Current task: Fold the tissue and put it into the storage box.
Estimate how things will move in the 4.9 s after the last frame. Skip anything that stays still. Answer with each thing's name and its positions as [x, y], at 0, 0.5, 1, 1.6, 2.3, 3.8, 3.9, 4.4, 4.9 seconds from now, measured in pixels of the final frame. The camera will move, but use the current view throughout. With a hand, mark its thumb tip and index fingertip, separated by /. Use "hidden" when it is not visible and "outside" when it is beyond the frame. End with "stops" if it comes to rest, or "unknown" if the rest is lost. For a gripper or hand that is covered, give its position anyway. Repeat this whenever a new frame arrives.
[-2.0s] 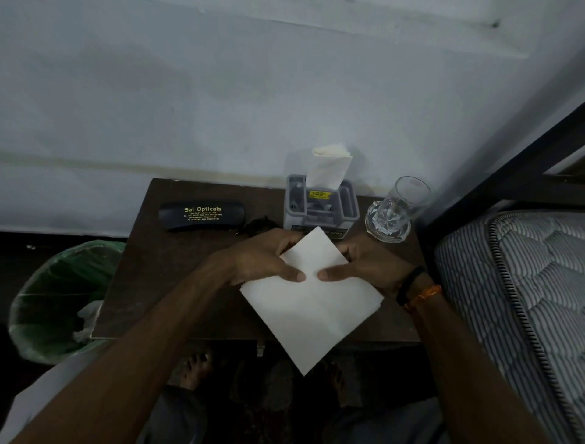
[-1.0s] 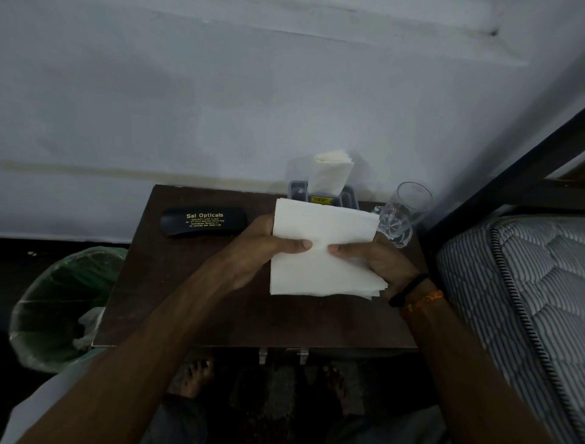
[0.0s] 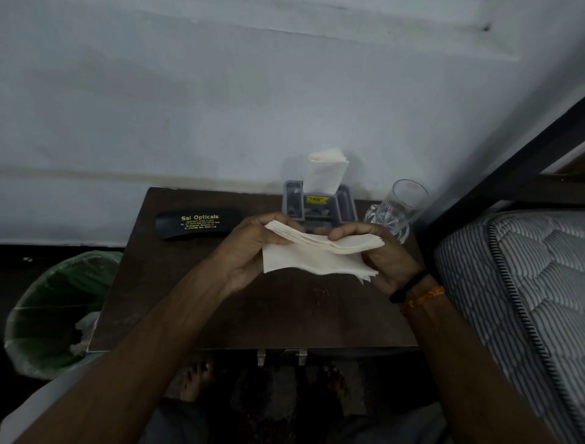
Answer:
white paper tissue: [321, 250] [326, 240] [324, 241] [327, 244] [312, 262] [344, 200] [346, 191] [341, 165] [341, 170]
left hand: [293, 245]/[303, 235] [279, 237]/[290, 231] [271, 240]/[292, 234] [271, 236]/[291, 239] [315, 275]/[317, 256] [318, 216]/[316, 212] [317, 205]/[316, 202] [316, 186]/[312, 173] [313, 192]/[306, 190]
right hand: [335, 241]/[328, 241] [348, 239]/[350, 240] [368, 233]/[360, 237] [345, 240]/[343, 216] [325, 248]/[324, 222] [337, 206]/[343, 198] [332, 206]/[345, 184] [340, 184]/[348, 181] [335, 197]/[339, 193]

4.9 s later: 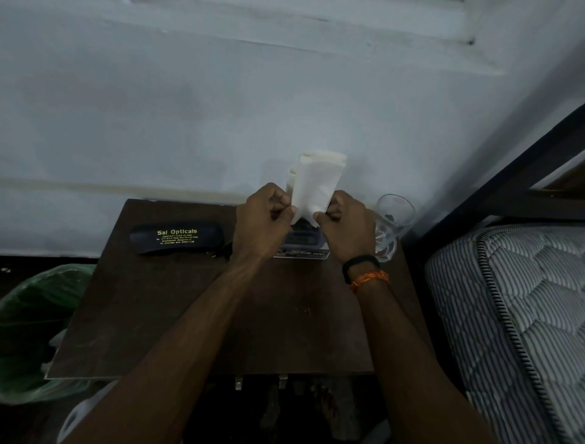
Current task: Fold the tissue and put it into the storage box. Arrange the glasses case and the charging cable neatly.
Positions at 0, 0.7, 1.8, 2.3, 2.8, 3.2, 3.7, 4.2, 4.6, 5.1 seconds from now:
white paper tissue: [316, 188] [312, 197] stops
black glasses case: [176, 237] [176, 237] [176, 237] [176, 237] [176, 237] [176, 237] [175, 238] [181, 236] [181, 234] [167, 225]
coiled black charging cable: [227, 255] [227, 255] [227, 255] [227, 255] [227, 255] [227, 255] [227, 255] [210, 258] [209, 245] [206, 231]
left hand: [293, 207]/[286, 205] [286, 213]/[288, 210] [296, 215]/[283, 206] [294, 218]/[283, 211] [260, 226]/[260, 225] [270, 226]/[270, 226] [212, 229]/[208, 210] [178, 256]/[175, 217] [175, 249]/[174, 217] [158, 238]/[154, 207]
right hand: [317, 213]/[322, 208] [316, 221]/[322, 221] [313, 204]/[320, 204] [316, 209]/[323, 214] [335, 224]/[343, 239] [337, 225]/[342, 243] [309, 223]/[307, 227] [232, 261]/[234, 243] [235, 252]/[233, 242] [231, 236]/[231, 228]

